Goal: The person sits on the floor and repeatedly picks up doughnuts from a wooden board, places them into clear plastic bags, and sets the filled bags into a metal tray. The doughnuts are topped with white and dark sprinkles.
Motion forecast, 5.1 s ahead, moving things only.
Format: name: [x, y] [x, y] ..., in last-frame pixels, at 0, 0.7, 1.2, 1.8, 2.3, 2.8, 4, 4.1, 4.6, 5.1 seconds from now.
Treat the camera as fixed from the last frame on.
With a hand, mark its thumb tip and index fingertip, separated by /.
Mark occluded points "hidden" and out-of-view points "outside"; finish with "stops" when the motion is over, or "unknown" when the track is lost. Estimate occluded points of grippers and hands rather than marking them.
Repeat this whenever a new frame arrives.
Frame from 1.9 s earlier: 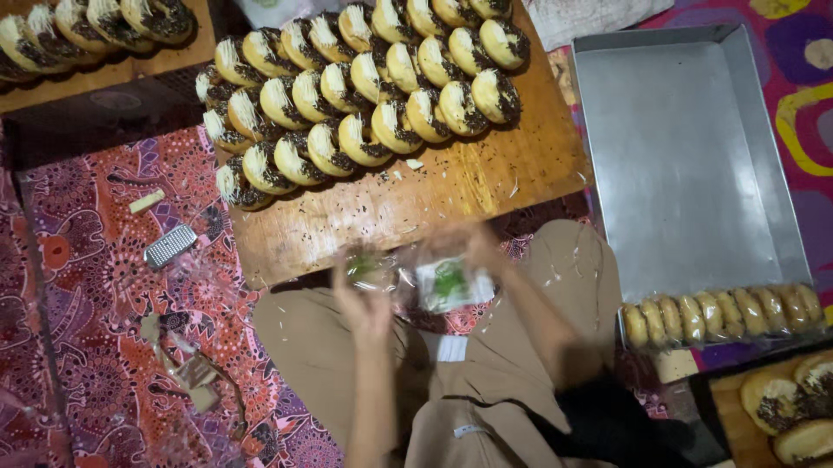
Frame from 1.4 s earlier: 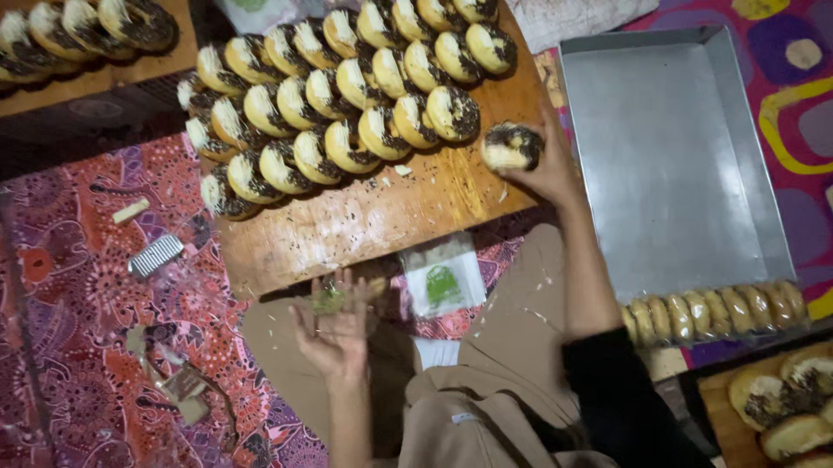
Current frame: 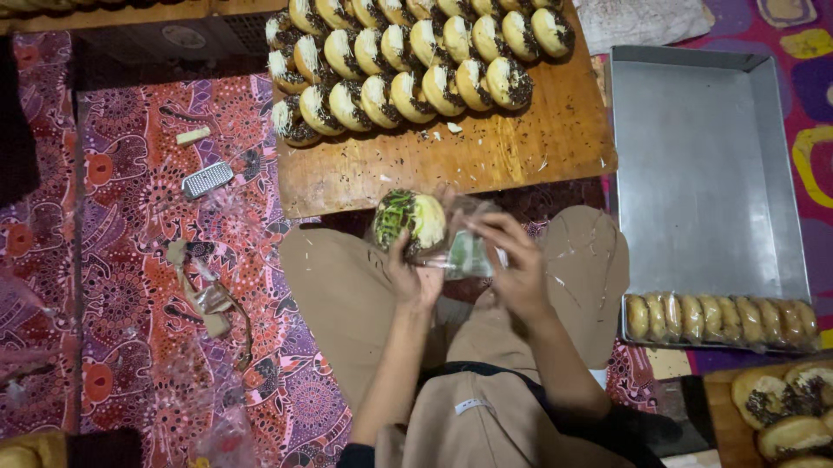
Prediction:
sprinkled doughnut: [411, 221] [455, 258] [433, 271] [391, 286] [384, 309] [383, 263] [396, 222] stops
sprinkled doughnut: [509, 83] [509, 83] [509, 83] [509, 83] [509, 83] [509, 83] [509, 83] [509, 83] [521, 78] [536, 129]
clear plastic bag with green logo: [414, 224] [452, 262] [433, 275] [393, 287] [387, 312] [385, 266] [396, 224] stops
clear plastic bag with green logo: hidden hidden hidden hidden hidden hidden [497, 202] [487, 217] [410, 214] [386, 220]
left hand: [409, 239]/[426, 204] [437, 294]/[436, 285] [432, 300]/[426, 285] [364, 276]/[354, 271] [340, 267]/[343, 269] [357, 268]/[355, 275] [515, 240]/[526, 220] [515, 232]/[517, 202] [380, 202]/[389, 201] [350, 211]/[366, 201]
right hand: [467, 244]/[459, 221] [465, 295]/[454, 279] [448, 300]/[447, 290] [430, 289]/[422, 257] [488, 254]/[483, 246] [409, 280]/[409, 281] [501, 250]/[494, 220] [508, 223]/[522, 178] [501, 80]/[554, 67] [522, 157]/[569, 125]

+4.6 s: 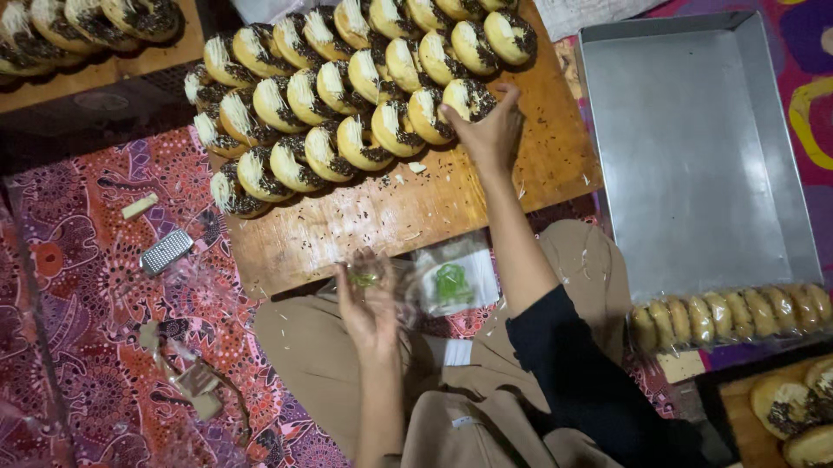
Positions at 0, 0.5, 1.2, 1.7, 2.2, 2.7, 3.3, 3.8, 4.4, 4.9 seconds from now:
sprinkled doughnut: [469, 103] [494, 154] [368, 298] [381, 348] [381, 408] [332, 422] [366, 401] [339, 383] [340, 317] [351, 282]
clear plastic bag with green logo: [370, 276] [345, 286] [350, 301] [373, 358] [376, 419] [328, 434] [364, 406] [338, 383] [344, 318] [351, 284]
left hand: [334, 270]/[344, 266] [303, 284]/[322, 265] [333, 289]/[338, 251] [357, 332]/[348, 307] [396, 410]/[383, 411] [343, 399]/[334, 399] [381, 412]/[373, 403] [290, 324]/[291, 322] [320, 328]/[317, 336] [361, 296]/[348, 285]
right hand: [448, 106]/[504, 84] [486, 182]/[530, 144] [385, 332]/[394, 259] [408, 354]/[398, 340] [407, 408]/[398, 389] [479, 276]/[483, 262] [422, 393]/[408, 385] [411, 337]/[377, 294] [396, 310]/[397, 309] [433, 244]/[432, 233]

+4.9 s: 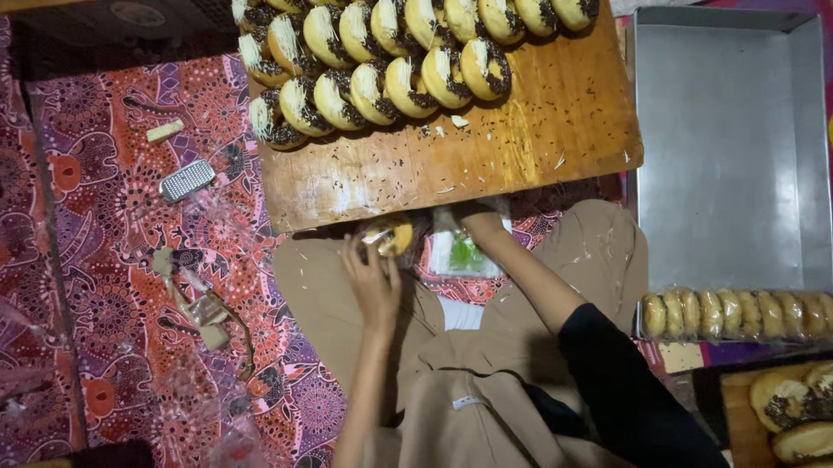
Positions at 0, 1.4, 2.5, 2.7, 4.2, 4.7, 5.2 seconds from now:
sprinkled doughnut: [485, 69] [485, 69] [485, 69] [517, 85] [434, 326] [465, 375] [383, 384]
clear plastic bag with green logo: hidden [348, 201] [341, 251] [341, 257] [427, 293] [455, 309] [393, 326]
left hand: [389, 255]/[378, 242] [314, 215]/[332, 179] [300, 253]/[314, 229] [300, 258]/[318, 233] [415, 283]/[409, 258] [455, 352]/[445, 349] [387, 347]/[378, 339]
right hand: [457, 216]/[456, 205] [465, 127]/[460, 117] [513, 111]/[557, 44] [489, 124]/[564, 61] [458, 321]/[420, 291] [466, 335]/[459, 317] [512, 248]/[500, 249]

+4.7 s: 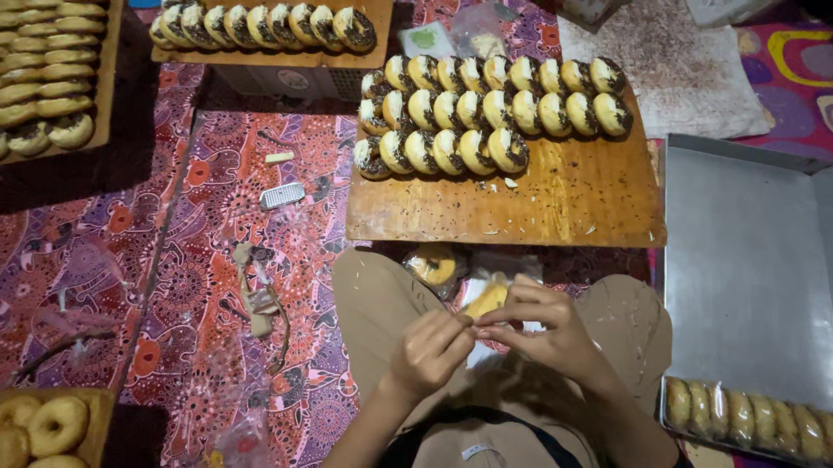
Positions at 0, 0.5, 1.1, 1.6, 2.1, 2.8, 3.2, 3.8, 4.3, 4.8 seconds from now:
bagged doughnut: hidden hidden hidden hidden hidden hidden [404, 378] [399, 391] [653, 363] [683, 351]
sprinkled doughnut: hidden hidden hidden hidden hidden hidden [402, 355] [395, 372] [669, 349] [703, 354]
sprinkled doughnut: [433, 265] [433, 265] [433, 265] [433, 265] hidden hidden [396, 322] [391, 345] [696, 330] [728, 356]
sprinkled doughnut: [485, 303] [431, 305] [433, 350] [379, 325] [438, 274] [448, 296] [392, 306] [386, 328] [709, 319] [745, 359]
clear plastic bag with green logo: hidden hidden hidden hidden hidden hidden [402, 355] [395, 372] [669, 349] [703, 354]
clear plastic bag with green logo: [433, 266] [433, 266] [433, 266] [433, 266] hidden hidden [396, 322] [391, 345] [696, 330] [728, 356]
clear plastic bag with green logo: [482, 307] [434, 309] [438, 348] [384, 332] [440, 280] [449, 301] [394, 311] [385, 333] [701, 322] [743, 360]
left hand: [475, 341]/[468, 333] [421, 326]/[418, 312] [383, 305]/[383, 308] [353, 330]/[352, 338] [431, 276]/[406, 257] [456, 286]/[457, 288] [412, 404]/[399, 316] [404, 389]/[363, 314] [568, 335]/[539, 283] [446, 314]/[446, 296]
right hand: [487, 334]/[484, 317] [537, 299]/[527, 295] [439, 286]/[438, 295] [416, 327]/[422, 326] [446, 279]/[458, 277] [455, 300]/[455, 296] [407, 384]/[426, 282] [400, 402]/[389, 336] [661, 361]/[723, 324] [675, 339]/[719, 337]

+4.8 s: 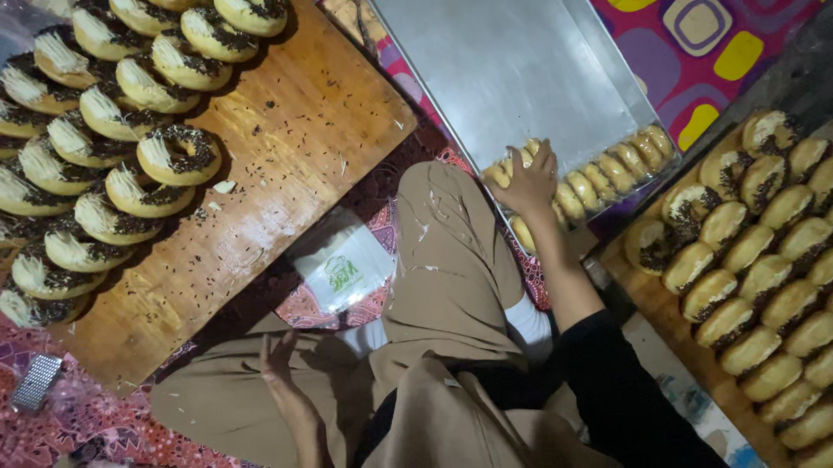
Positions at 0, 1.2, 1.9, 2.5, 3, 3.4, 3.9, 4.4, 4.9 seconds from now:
bagged doughnut: [498, 178] [506, 199] stops
sprinkled doughnut: [513, 168] [524, 188] stops
sprinkled doughnut: [527, 159] [539, 178] stops
sprinkled doughnut: [539, 151] [552, 171] stops
sprinkled doughnut: [180, 153] [180, 153] [180, 153] [180, 153] [180, 153] [180, 153] [180, 153] [229, 152] [302, 165]
clear plastic bag with green logo: [513, 168] [524, 188] stops
clear plastic bag with green logo: [527, 159] [539, 178] stops
clear plastic bag with green logo: [539, 151] [552, 171] stops
clear plastic bag with green logo: hidden hidden [333, 284] [336, 294] [347, 276] [336, 276] [218, 353] [171, 421] [201, 383]
left hand: [268, 376]/[266, 339] [474, 213]/[450, 177] outside outside [344, 284]/[312, 282] [330, 282]/[312, 277] [184, 336]/[196, 302] [129, 433]/[154, 406] [149, 403]/[189, 355]
right hand: [484, 183]/[512, 151] [586, 169]/[566, 155] [362, 290]/[358, 283] [314, 254]/[305, 242] [354, 249]/[342, 243] [365, 272]/[361, 269] [270, 387]/[220, 359] [219, 180]/[242, 117] [307, 200]/[325, 142]

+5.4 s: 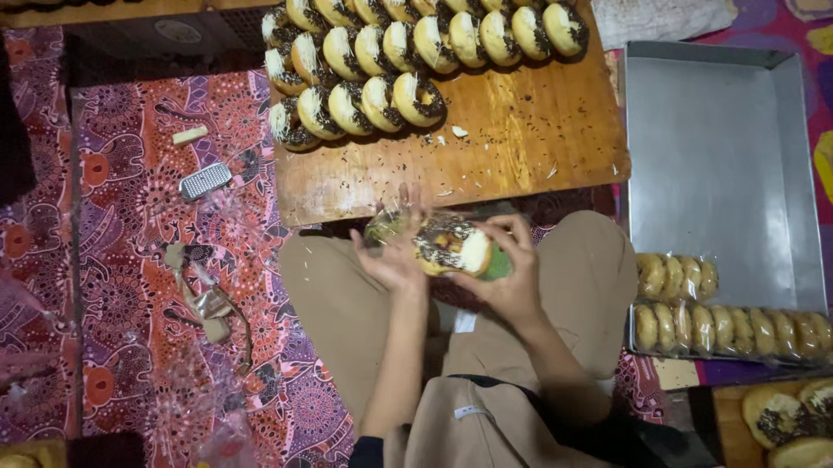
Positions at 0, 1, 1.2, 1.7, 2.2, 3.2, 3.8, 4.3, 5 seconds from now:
sprinkled doughnut: [452, 247] [457, 292] [450, 283] [393, 314] [356, 274] [425, 230] [425, 230] [425, 230] hidden
sprinkled doughnut: [418, 99] [418, 99] [418, 99] [418, 99] [418, 99] [418, 99] [433, 102] [449, 161] [428, 252]
clear plastic bag with green logo: [393, 229] [456, 300] [448, 292] [393, 317] [360, 276] [425, 231] [425, 231] [425, 231] hidden
clear plastic bag with green logo: hidden hidden hidden hidden hidden [496, 230] [334, 235] [336, 254] [378, 240]
left hand: [350, 232]/[380, 198] [452, 325]/[445, 314] [441, 315]/[430, 307] [347, 277]/[348, 279] [337, 290]/[334, 298] [509, 256]/[526, 243] [302, 229]/[309, 219] [300, 258]/[322, 241] [345, 247]/[368, 225]
right hand: [448, 276]/[474, 229] [465, 313]/[455, 297] [452, 326]/[448, 313] [469, 277]/[453, 241] [394, 281]/[392, 281] [510, 270]/[503, 259] [412, 116]/[467, 70] [482, 179]/[506, 114] [431, 281]/[488, 193]

